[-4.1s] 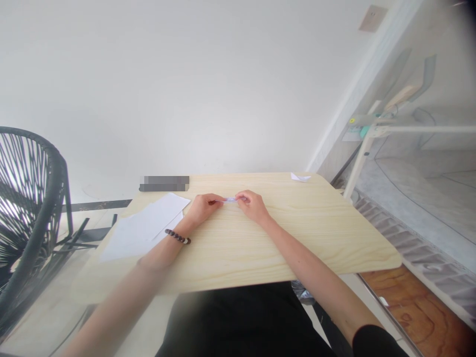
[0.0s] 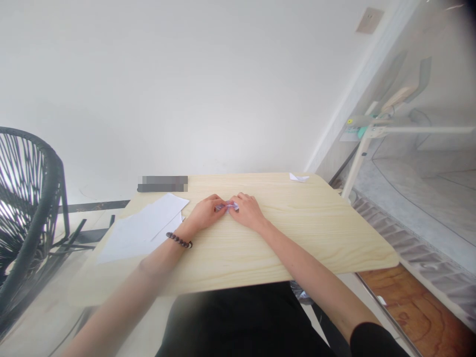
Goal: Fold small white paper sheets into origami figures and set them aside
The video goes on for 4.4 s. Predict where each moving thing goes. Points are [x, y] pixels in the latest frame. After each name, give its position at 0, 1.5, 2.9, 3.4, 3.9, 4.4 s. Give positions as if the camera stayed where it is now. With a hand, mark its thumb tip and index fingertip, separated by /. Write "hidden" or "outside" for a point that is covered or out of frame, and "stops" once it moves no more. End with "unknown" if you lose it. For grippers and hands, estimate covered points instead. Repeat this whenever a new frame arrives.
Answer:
white origami paper boat: [228, 206] [228, 199] stops
left hand: [227, 208]/[229, 206] [227, 203]/[227, 199] [220, 197]/[225, 198] [222, 195]/[223, 195] [224, 194]/[224, 198] [228, 199]/[228, 200]
right hand: [231, 208]/[231, 205] [232, 200]/[230, 197] [238, 195]/[236, 196] [241, 191]/[241, 191] [240, 193]/[238, 190] [237, 195]/[237, 197]

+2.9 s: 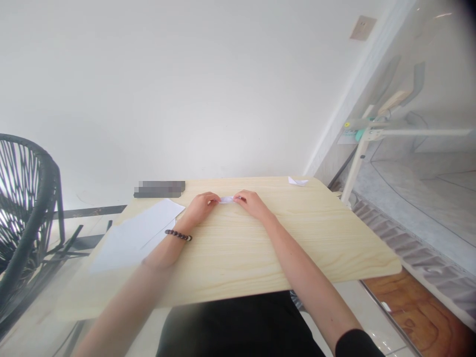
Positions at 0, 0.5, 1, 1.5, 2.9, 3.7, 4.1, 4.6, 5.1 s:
left hand: [218, 202]/[222, 203] [220, 200]/[221, 200] [221, 199]/[221, 203] [225, 205]/[226, 206] [227, 205]/[230, 203] [225, 204]/[229, 203] [227, 205]/[229, 205] stops

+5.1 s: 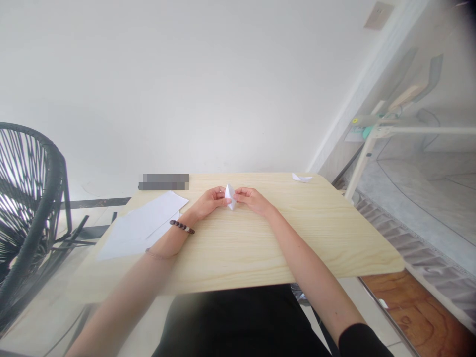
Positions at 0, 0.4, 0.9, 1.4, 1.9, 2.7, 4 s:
left hand: [230, 202]/[231, 195] [230, 201]/[232, 196] [230, 201]/[232, 195] [230, 201]/[233, 193] [230, 198]/[233, 192] [231, 200]/[231, 197] [220, 194]/[223, 190]
right hand: [236, 198]/[233, 197] [236, 198]/[232, 197] [236, 198]/[233, 197] [236, 198]/[233, 197] [238, 196]/[234, 194] [242, 195]/[240, 193] [245, 194]/[242, 192]

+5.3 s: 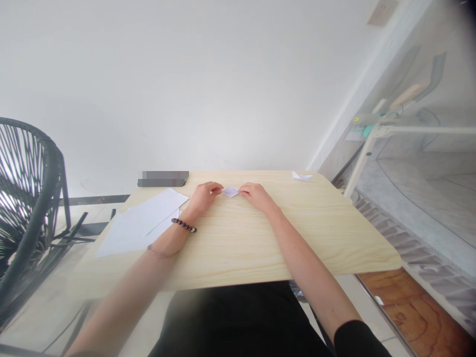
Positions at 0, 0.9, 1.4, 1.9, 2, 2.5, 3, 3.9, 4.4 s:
left hand: [221, 191]/[225, 190] [222, 193]/[225, 194] [224, 197]/[231, 195] [226, 200]/[232, 197] [227, 201]/[233, 198] [227, 197]/[231, 197] [223, 193]/[223, 188] [220, 192]/[219, 188] [218, 194]/[219, 190]

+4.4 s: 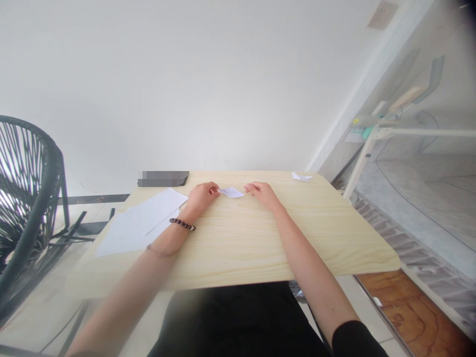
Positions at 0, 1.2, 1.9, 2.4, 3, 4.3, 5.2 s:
white origami paper boat: [231, 192] [280, 183] [307, 183] [306, 182] [306, 182] stops
left hand: [219, 194]/[219, 190] [232, 203]/[233, 195] stops
right hand: [248, 188]/[245, 191] [292, 183]/[290, 184] [320, 185]/[317, 185] [318, 183]/[316, 183] [319, 184]/[317, 184] [317, 185]/[316, 184] [313, 182]/[315, 180]

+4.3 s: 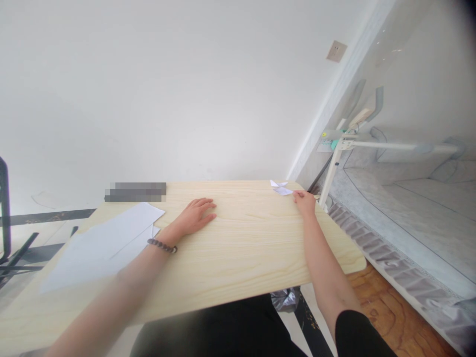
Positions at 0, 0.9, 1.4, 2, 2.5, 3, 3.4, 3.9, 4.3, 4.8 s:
small white paper sheet: [138, 221] [138, 221] [138, 221] [138, 221] [138, 221] [138, 221] [140, 216] [132, 224] [134, 219] [185, 209]
right hand: [294, 193]/[294, 193] [290, 190]/[293, 189] [231, 198]/[230, 195] [221, 203]/[217, 202] [221, 203]/[217, 203] [221, 203]/[217, 203] [221, 204]/[217, 203] [221, 205]/[217, 203] [221, 204]/[217, 203] [232, 199]/[230, 194]

